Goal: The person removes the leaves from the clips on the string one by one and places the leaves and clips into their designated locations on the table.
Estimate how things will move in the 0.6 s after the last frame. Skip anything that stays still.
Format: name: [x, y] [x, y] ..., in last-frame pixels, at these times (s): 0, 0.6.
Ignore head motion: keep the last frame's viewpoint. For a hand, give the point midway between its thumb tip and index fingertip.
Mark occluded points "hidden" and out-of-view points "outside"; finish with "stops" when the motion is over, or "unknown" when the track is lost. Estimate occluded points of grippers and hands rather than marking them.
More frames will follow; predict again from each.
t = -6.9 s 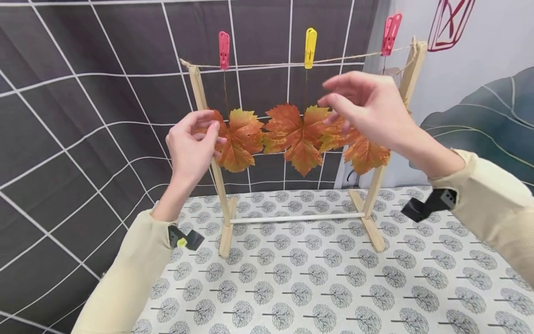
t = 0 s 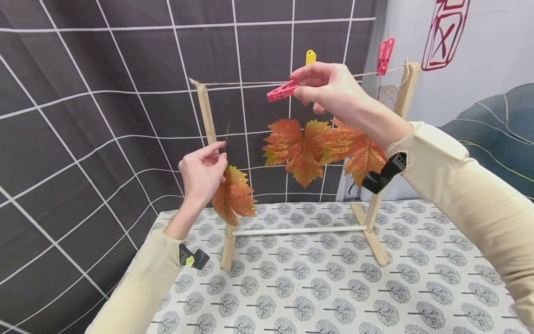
orange maple leaf: [231, 193] [226, 206]
pink clothespin: [283, 91] [303, 106]
left hand: [226, 147] [224, 160]
right hand: [296, 85] [318, 101]

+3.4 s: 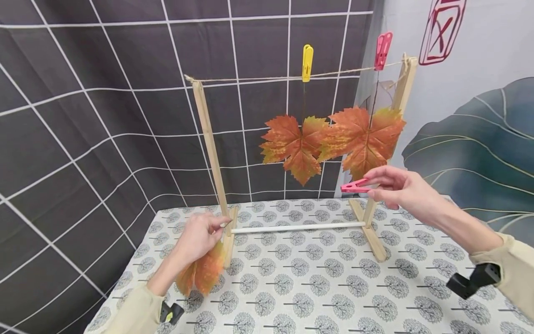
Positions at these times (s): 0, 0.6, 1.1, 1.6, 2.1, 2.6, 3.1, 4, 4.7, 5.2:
orange maple leaf: [203, 268] [201, 276] [204, 282] [208, 285] [209, 287] [210, 290] [206, 290] stops
pink clothespin: [355, 186] [362, 205] [367, 222] [370, 236] [367, 245] [366, 253] [365, 258] [364, 267] stops
left hand: [228, 227] [231, 234] [233, 241] [236, 247] [239, 250] [242, 255] [245, 260] [247, 266] [248, 270] [248, 273]
right hand: [370, 187] [377, 208] [383, 224] [385, 239] [381, 248] [380, 255] [377, 259] [377, 267] [375, 271] [375, 273]

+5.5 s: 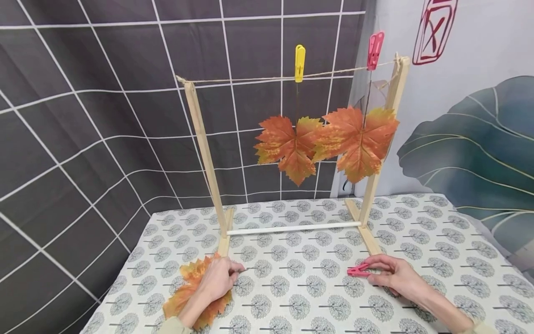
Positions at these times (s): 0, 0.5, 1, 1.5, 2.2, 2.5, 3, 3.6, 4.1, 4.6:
left hand: [243, 275] [243, 275] [243, 270] [244, 257] [250, 225] [254, 216] [260, 193] [268, 169] [272, 153] [280, 138]
right hand: [371, 272] [371, 272] [371, 272] [373, 267] [371, 239] [369, 230] [365, 210] [358, 185] [354, 163] [350, 142]

